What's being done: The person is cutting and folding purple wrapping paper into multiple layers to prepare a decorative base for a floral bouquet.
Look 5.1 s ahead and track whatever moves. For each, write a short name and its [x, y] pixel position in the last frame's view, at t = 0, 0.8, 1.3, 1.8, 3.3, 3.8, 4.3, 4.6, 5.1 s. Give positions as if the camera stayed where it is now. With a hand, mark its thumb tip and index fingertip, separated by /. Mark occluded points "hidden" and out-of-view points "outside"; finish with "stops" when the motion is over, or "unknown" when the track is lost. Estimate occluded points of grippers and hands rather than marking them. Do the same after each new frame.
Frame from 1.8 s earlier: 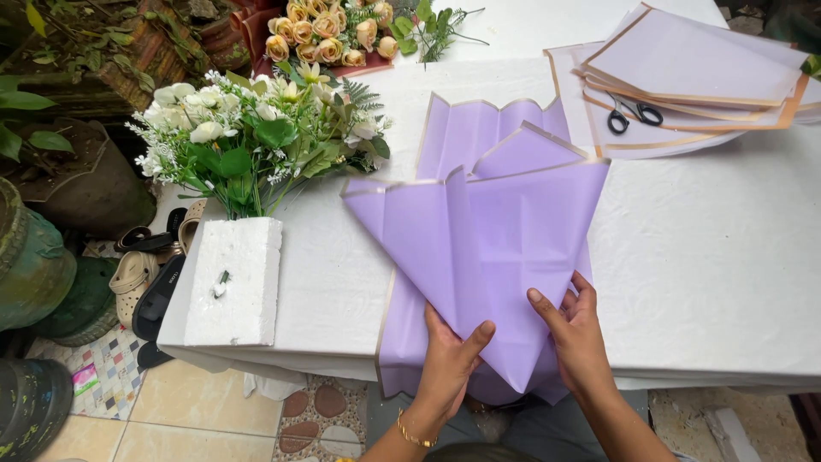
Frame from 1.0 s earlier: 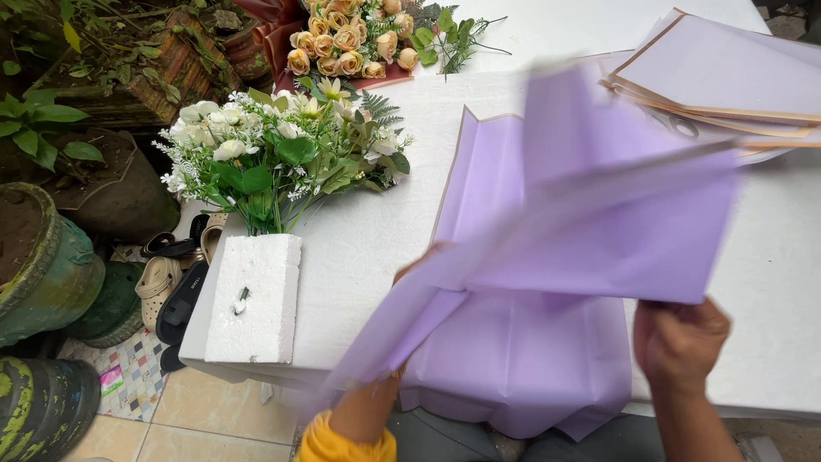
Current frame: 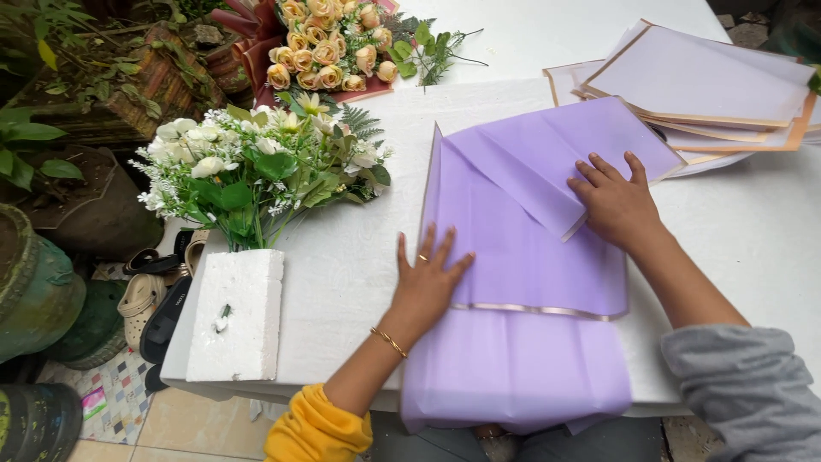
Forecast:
purple wrapping paper sheet with gold edge: [539, 205] [534, 229] [640, 217] [673, 268] [545, 285] [541, 282] [550, 295] stops
purple wrapping paper sheet with gold edge: [516, 353] [516, 353] [409, 331] [398, 254] stops
left hand: [459, 279]/[472, 259] [442, 298]/[426, 252] [447, 180]/[450, 171] [623, 313]/[606, 229] [546, 171]/[582, 178] [441, 183]/[444, 200] [475, 251]/[423, 193] [480, 250]/[425, 202] [515, 291]/[497, 247]
right hand: [596, 204]/[572, 183] [614, 240]/[592, 182] unknown

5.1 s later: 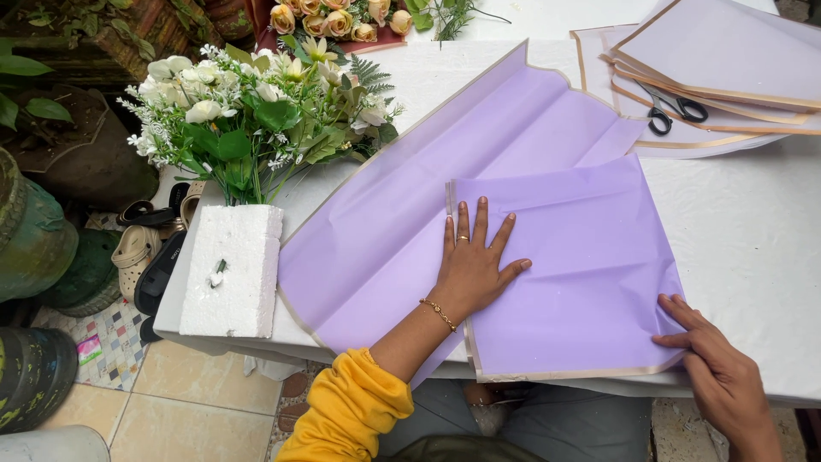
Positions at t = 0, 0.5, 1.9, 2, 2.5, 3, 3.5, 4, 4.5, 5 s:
purple wrapping paper sheet with gold edge: [564, 269] [566, 270] [567, 276] [568, 276] [564, 267] [570, 264] [570, 253] [572, 261] [543, 287] [540, 289]
left hand: [527, 260]/[510, 215] [519, 257]/[494, 220] [508, 281]/[473, 221] [506, 281]/[471, 222] [474, 201]/[427, 184] [479, 181]/[440, 173] [482, 179]/[465, 171] [486, 195]/[476, 175] [463, 210]/[480, 184] [481, 186]/[460, 167]
right hand: [688, 356]/[653, 349] [685, 359]/[653, 351] [639, 212]/[644, 199] [637, 212]/[647, 198] [652, 214]/[657, 198] [665, 214]/[679, 197] [671, 212]/[686, 200] [677, 209]/[685, 169] [668, 228]/[674, 220] [669, 230]/[676, 224]

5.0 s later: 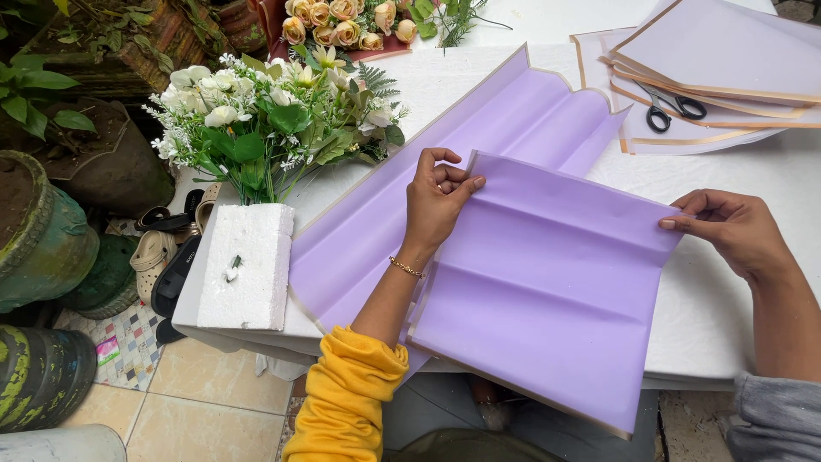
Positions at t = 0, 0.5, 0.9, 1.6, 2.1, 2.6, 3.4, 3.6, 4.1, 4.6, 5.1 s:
purple wrapping paper sheet with gold edge: [541, 282] [541, 282] [539, 282] [522, 156] [560, 137] [540, 195] [542, 188] [535, 189] [492, 204] [506, 207] [505, 210]
black-handled scissors: [665, 104] [665, 104] [665, 104] [665, 104] [665, 104] [665, 104] [665, 104] [679, 104] [680, 186] [636, 373] [613, 355]
left hand: [481, 181]/[461, 162] [477, 179]/[461, 168] [472, 179]/[466, 174] [432, 36]/[428, 38] [419, 195]/[420, 190] [508, 290]/[527, 263] [577, 352]/[589, 307] [582, 357]/[590, 309] [599, 312]/[594, 284] [578, 292]/[604, 283] [580, 294]/[603, 282]
right hand: [669, 224]/[676, 218] [673, 225]/[682, 219] [672, 227]/[683, 217] [699, 107]/[697, 89] [653, 275]/[641, 272] [573, 311]/[567, 297] [665, 170]/[675, 146] [691, 114]/[701, 107] [687, 224]/[709, 192] [631, 418]/[659, 388] [603, 388]/[634, 372]

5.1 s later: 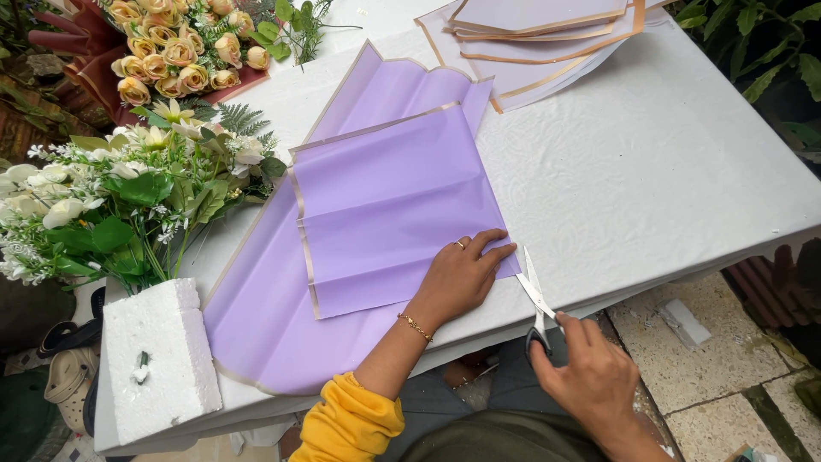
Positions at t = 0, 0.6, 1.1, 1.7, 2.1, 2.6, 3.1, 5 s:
purple wrapping paper sheet with gold edge: [400, 212] [399, 210] [396, 207] [397, 212] [399, 211] [397, 216] [398, 216] [615, 205]
purple wrapping paper sheet with gold edge: [276, 289] [276, 289] [276, 289] [276, 289] [276, 289] [276, 289] [276, 289] [362, 236]
black-handled scissors: [541, 308] [536, 289] [538, 272] [540, 269] [533, 246] [531, 246] [517, 215] [495, 109]
left hand: [494, 264]/[509, 245] [493, 264]/[503, 235] [487, 250]/[493, 228] [519, 273]/[499, 198] [517, 272]/[500, 199] [515, 270]/[494, 198] [516, 270]/[494, 197] [274, 237]/[261, 230]
right hand: [546, 340]/[565, 315] [549, 326]/[562, 295] [567, 297]/[567, 269] [564, 287]/[549, 273] [549, 256]/[543, 255] [546, 255]/[542, 254] [533, 220]/[530, 218] [617, 180]/[617, 136]

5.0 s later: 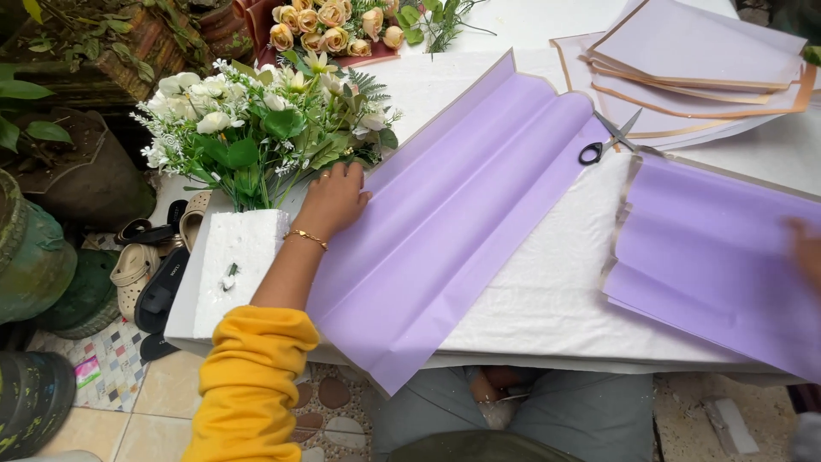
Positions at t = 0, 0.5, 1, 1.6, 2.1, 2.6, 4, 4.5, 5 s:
purple wrapping paper sheet with gold edge: [725, 263] [735, 238] stops
purple wrapping paper sheet with gold edge: [449, 218] [479, 264] [507, 300] [494, 201] stops
left hand: [365, 194]/[355, 184] [367, 288]/[382, 255] [405, 341]/[427, 323] [411, 242]/[408, 263] [413, 237]/[401, 251] [413, 239]/[398, 254] [546, 169]/[537, 138] [536, 160]/[536, 136] [520, 148]/[480, 117]
right hand: [738, 239]/[754, 195] [585, 266]/[543, 256] [589, 322]/[573, 313] [584, 226]/[593, 243] [580, 217]/[594, 232] stops

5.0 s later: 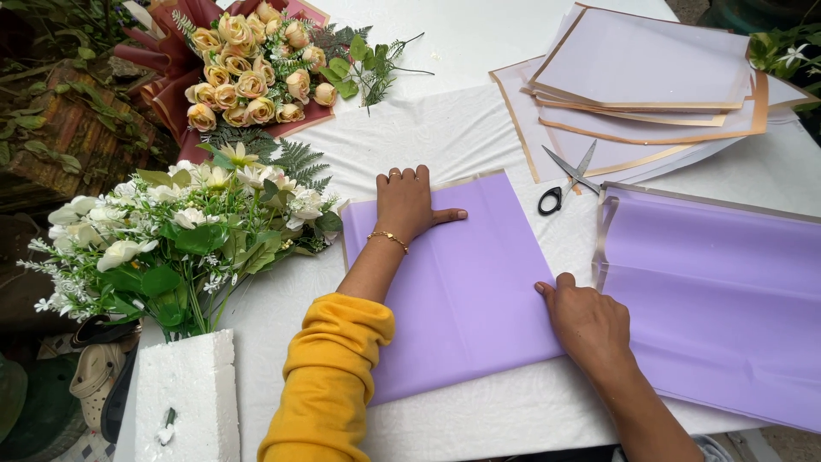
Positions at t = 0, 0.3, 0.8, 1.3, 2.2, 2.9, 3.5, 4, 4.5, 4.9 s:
purple wrapping paper sheet with gold edge: [449, 285] [449, 286] [444, 283] [440, 286] [431, 315] [429, 308] [423, 308] [421, 310] [428, 303] [425, 296]
black-handled scissors: [575, 178] [575, 178] [575, 178] [575, 178] [575, 178] [575, 178] [575, 178] [575, 178] [581, 177] [537, 210]
left hand: [467, 216]/[421, 185] [435, 205]/[418, 194] [364, 231]/[353, 225] [360, 306]/[348, 306] [379, 304]/[370, 275] [509, 305]/[493, 241] [508, 306]/[496, 241] [512, 315]/[497, 243] [519, 313]/[503, 259] [523, 320]/[521, 288]
right hand: [541, 285]/[563, 307] [540, 286]/[562, 306] [552, 270]/[592, 247] [431, 319]/[442, 272] [454, 306]/[473, 253] [496, 215]/[487, 191] [517, 269]/[499, 207] [544, 368]/[523, 304] [554, 201]/[604, 188] [547, 236]/[546, 205]

